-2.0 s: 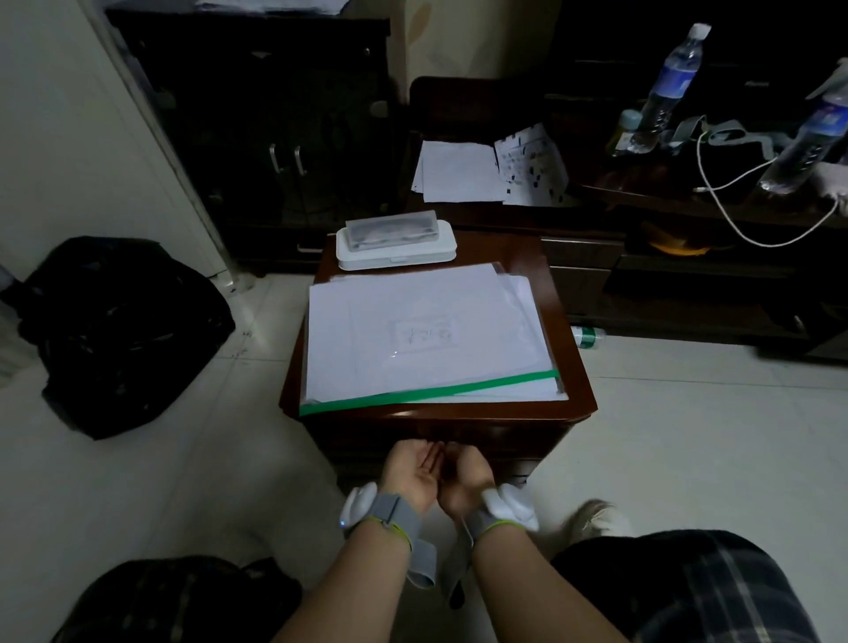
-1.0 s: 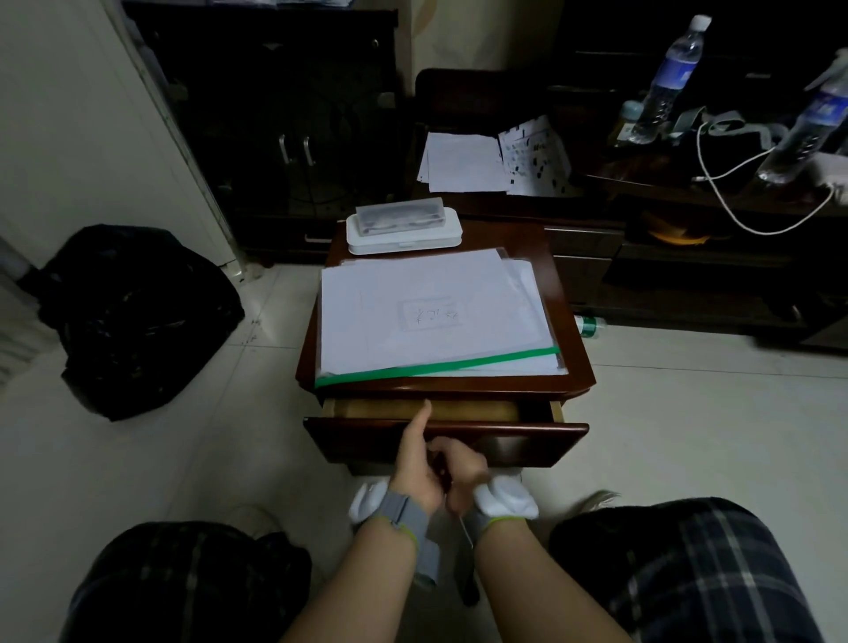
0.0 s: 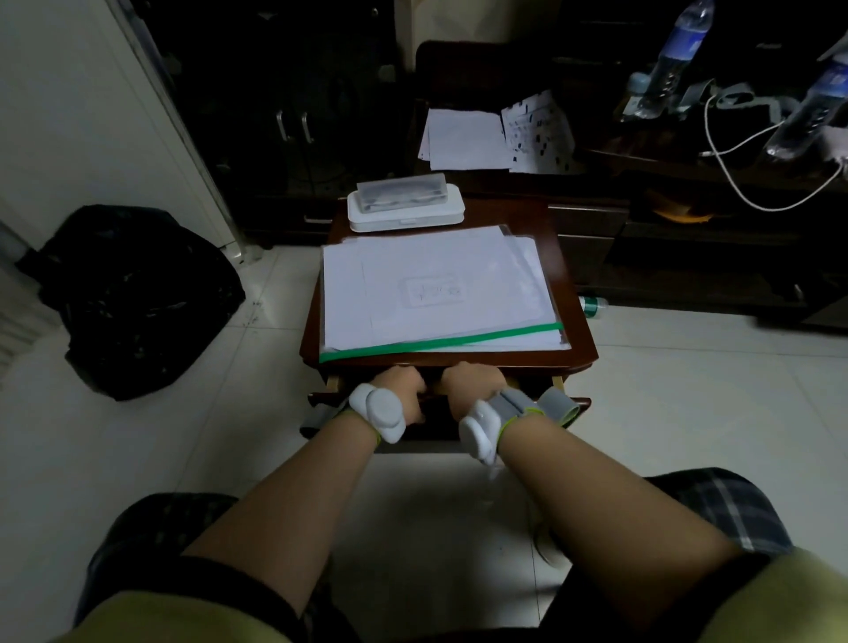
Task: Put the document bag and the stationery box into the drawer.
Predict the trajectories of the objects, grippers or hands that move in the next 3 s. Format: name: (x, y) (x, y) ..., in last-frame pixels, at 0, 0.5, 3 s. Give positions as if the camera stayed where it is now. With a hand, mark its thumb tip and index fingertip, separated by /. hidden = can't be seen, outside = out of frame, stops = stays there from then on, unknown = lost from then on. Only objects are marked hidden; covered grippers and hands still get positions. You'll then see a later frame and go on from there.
wooden drawer: (444, 407) (446, 420) (443, 428)
left hand: (423, 417)/(414, 415) (416, 438)/(413, 442) (407, 263)/(377, 233)
right hand: (459, 389)/(453, 385) (466, 428)/(457, 414) (449, 323)/(456, 343)

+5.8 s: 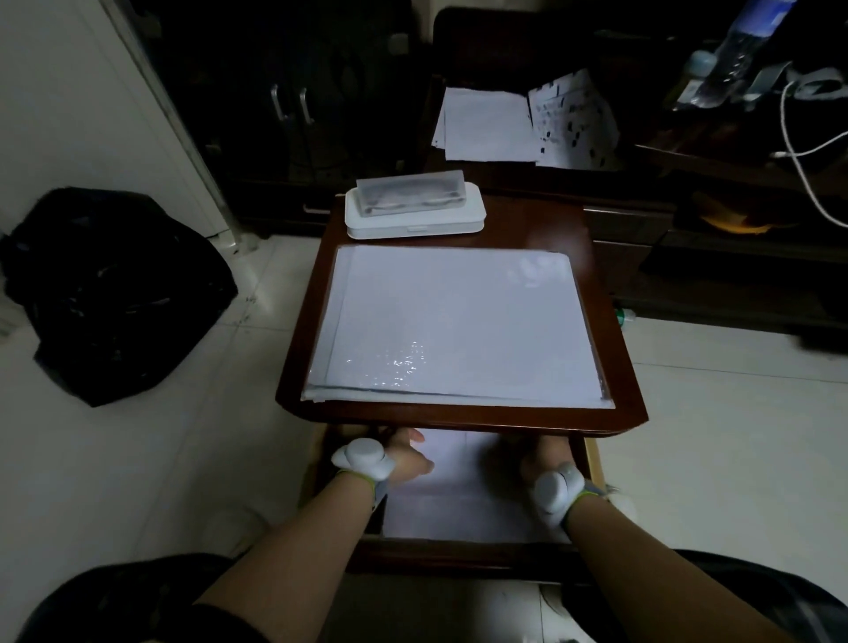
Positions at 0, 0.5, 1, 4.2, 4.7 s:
document bag with green zipper: (464, 488) (465, 480) (470, 480) hidden (468, 512)
clear document bag with white papers: (457, 326) (457, 326) (457, 326) (471, 503) (477, 532)
left hand: (431, 464)/(415, 441) (465, 504)/(434, 440) (456, 480)/(429, 440) (359, 439)/(338, 451) unknown
right hand: (527, 446)/(531, 440) (491, 480)/(498, 459) (486, 487)/(493, 475) (594, 458)/(594, 445) unknown

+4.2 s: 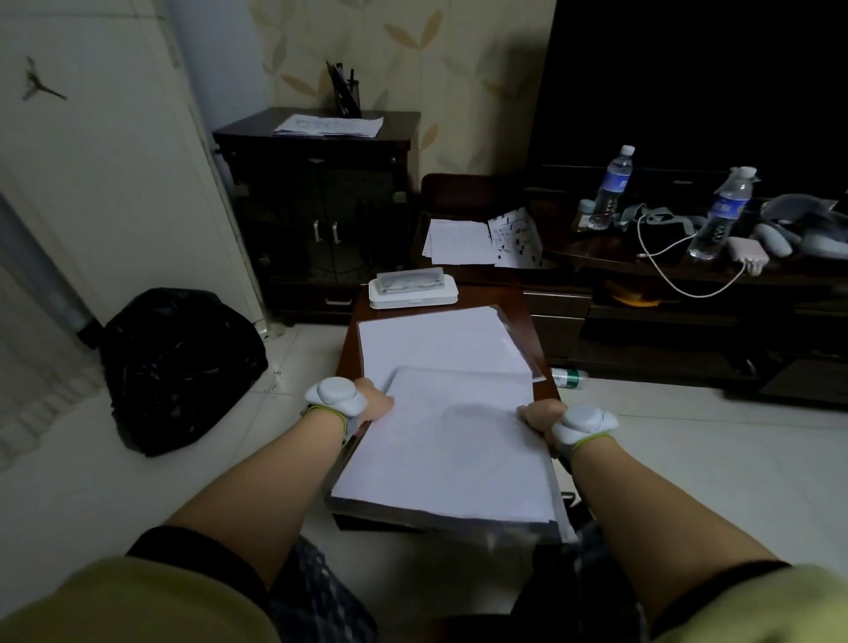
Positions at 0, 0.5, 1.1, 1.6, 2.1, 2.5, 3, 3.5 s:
clear document bag with white papers: (453, 448) (458, 467) (463, 491) (461, 462) (457, 462) (454, 460) (461, 446) (461, 446)

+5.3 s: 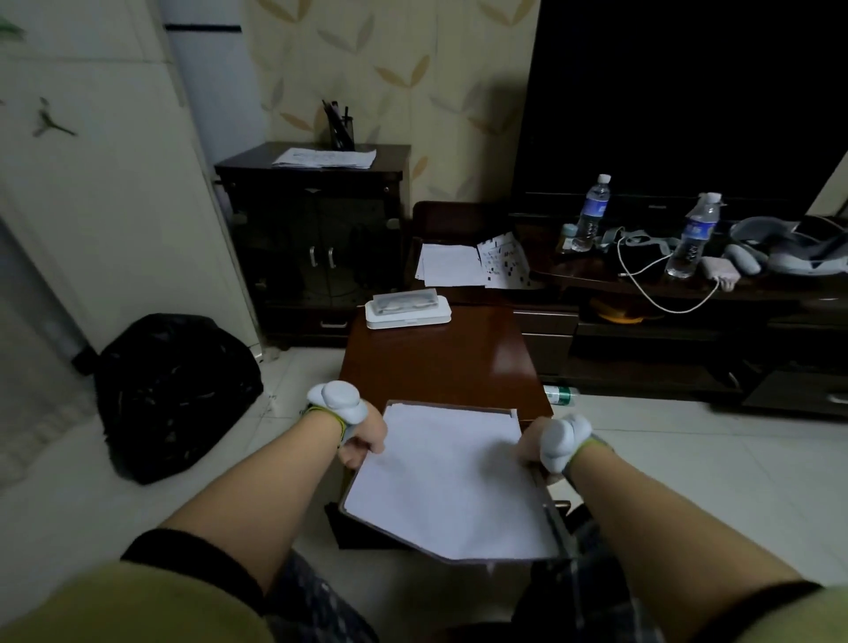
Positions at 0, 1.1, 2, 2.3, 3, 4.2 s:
clear document bag with white papers: (453, 480) (458, 476) (456, 474) (459, 461) stops
left hand: (369, 447)/(363, 452) (406, 477)/(411, 479) (433, 491)/(413, 471) (434, 468)/(416, 480) (430, 403)/(423, 422) (411, 326)/(399, 300)
right hand: (523, 435)/(522, 441) (507, 453)/(508, 454) (493, 478)/(494, 477) (468, 470)/(479, 476) (451, 417)/(462, 412) (429, 294)/(450, 310)

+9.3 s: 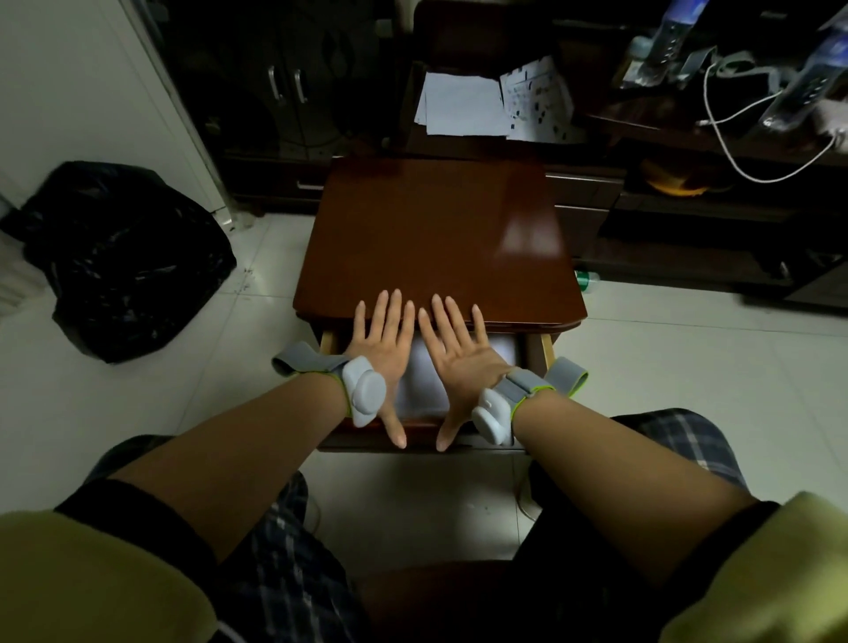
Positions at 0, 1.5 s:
wooden drawer: (435, 404) (429, 350)
left hand: (411, 435)/(407, 302) (408, 340)/(396, 308)
right hand: (432, 422)/(426, 308) (444, 326)/(442, 304)

